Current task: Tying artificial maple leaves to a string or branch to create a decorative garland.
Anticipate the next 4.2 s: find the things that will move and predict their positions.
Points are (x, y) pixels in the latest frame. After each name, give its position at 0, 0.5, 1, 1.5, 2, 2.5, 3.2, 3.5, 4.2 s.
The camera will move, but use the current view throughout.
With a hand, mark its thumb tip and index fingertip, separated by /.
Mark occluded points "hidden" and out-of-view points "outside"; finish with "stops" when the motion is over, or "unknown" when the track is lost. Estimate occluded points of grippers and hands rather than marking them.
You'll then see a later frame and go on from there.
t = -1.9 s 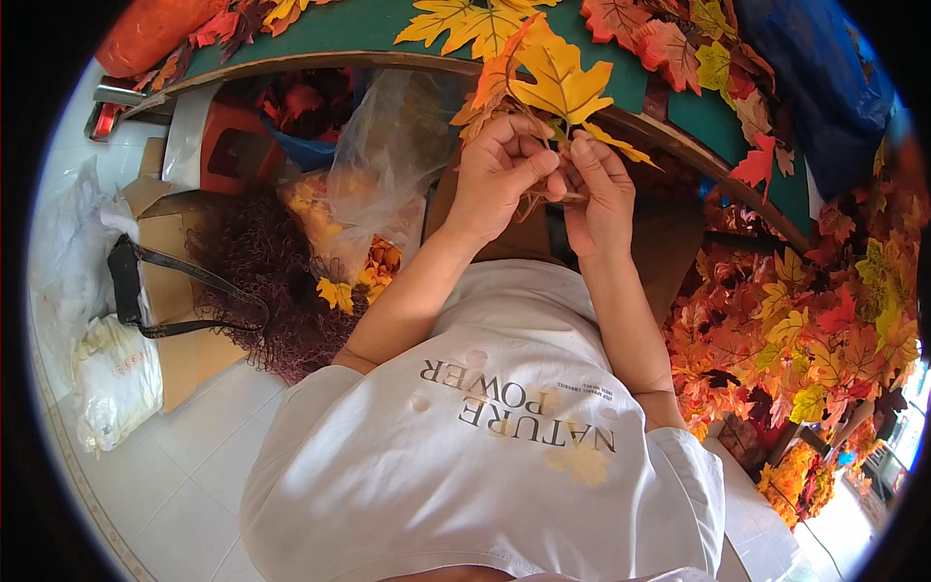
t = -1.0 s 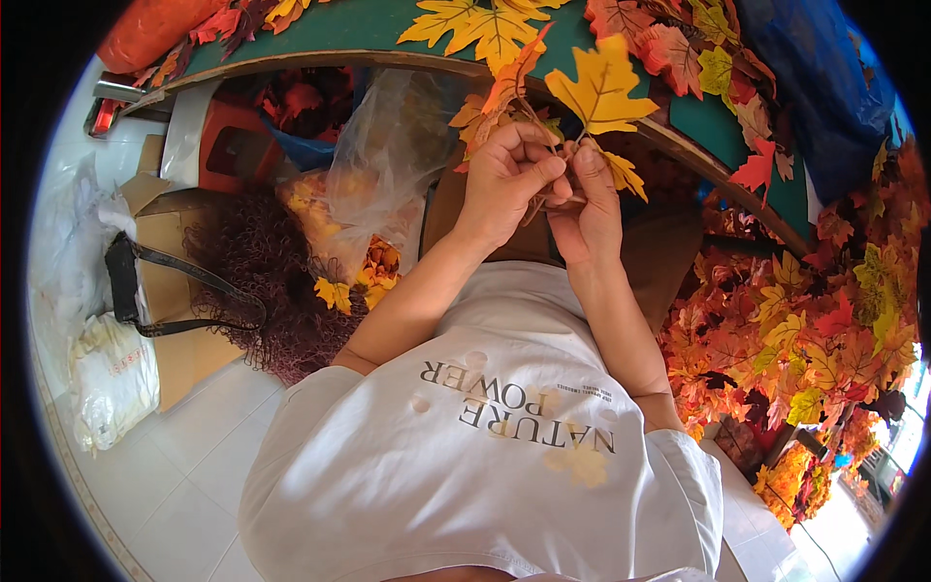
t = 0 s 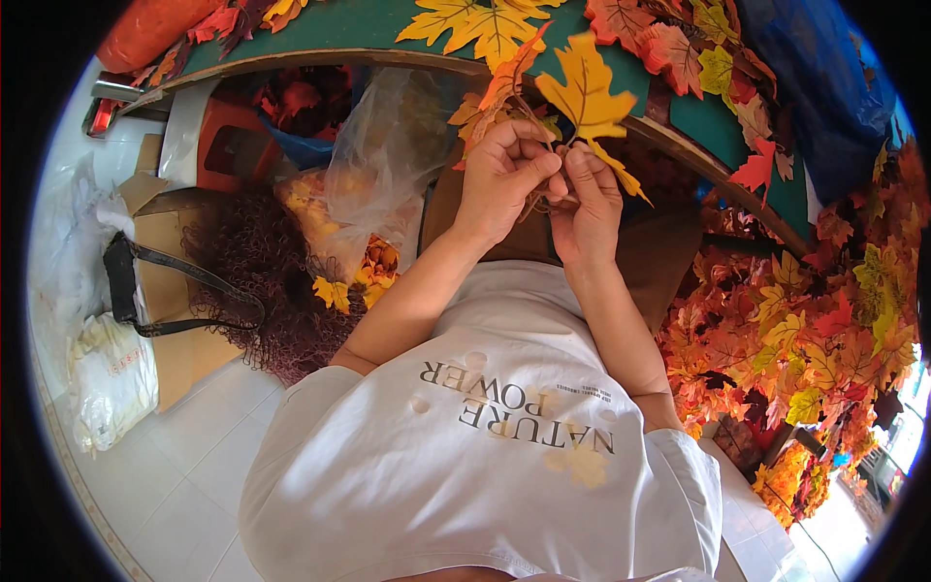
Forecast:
maple leaf garland on twine: (529, 105) (502, 117) (478, 111) (409, 123) (459, 113) (469, 157) (497, 159) (473, 166) (448, 163)
pale orange maple leaf sprig: (759, 128) (759, 128) (759, 128) (759, 128) (759, 128) (759, 128) (764, 70) (810, 59) (791, 31)
bright red maple leaf: (755, 169) (755, 169) (755, 169) (755, 169) (755, 169) (755, 169) (750, 89) (799, 26) (704, 28)
left hand: (554, 158)/(546, 140) (518, 142)/(512, 137) (488, 119)/(491, 118) (452, 98)/(451, 101) (532, 120)/(519, 113) (548, 171)/(564, 162) (599, 198)/(613, 179) (595, 191)/(606, 151) (576, 170)/(576, 122)
right hand: (579, 154)/(573, 148) (547, 174)/(544, 164) (585, 249)/(564, 220) (577, 294)/(561, 272) (547, 189)/(540, 174) (692, 167)/(699, 138) (786, 93)/(784, 89) (810, 55)/(810, 52) (790, 46)/(785, 34)

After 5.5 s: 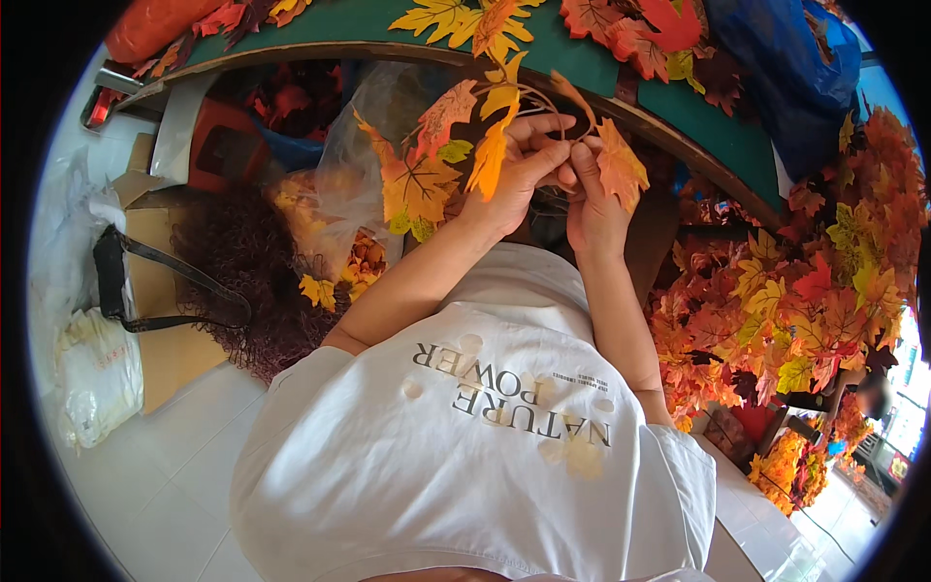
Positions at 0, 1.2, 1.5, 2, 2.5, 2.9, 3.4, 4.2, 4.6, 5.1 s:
maple leaf garland on twine: (458, 145) (415, 134) (448, 150) (461, 121) (455, 125) (459, 116) (454, 118) (441, 129) (438, 129) (444, 116)
pale orange maple leaf sprig: (605, 143) (502, 81) (512, 105) (501, 109) (517, 123) (520, 115) (519, 114) (462, 123) (458, 123) hidden
red-orange maple leaf sprig: hidden hidden hidden outside outside outside outside (558, 98) (551, 101) (494, 91)
left hand: (565, 146)/(566, 119) (423, 119)/(459, 104) (506, 133)/(524, 125) (482, 117)/(491, 119) (499, 119)/(508, 99) (505, 120)/(517, 99) (505, 121)/(514, 107) (532, 128)/(531, 108) (528, 129)/(526, 111) (490, 118)/(493, 108)
right hand: (585, 149)/(585, 138) (533, 155)/(531, 132) (551, 140)/(551, 121) (543, 129)/(542, 119) outside outside outside (559, 113)/(552, 110) (549, 119)/(547, 115) (511, 165)/(509, 150)

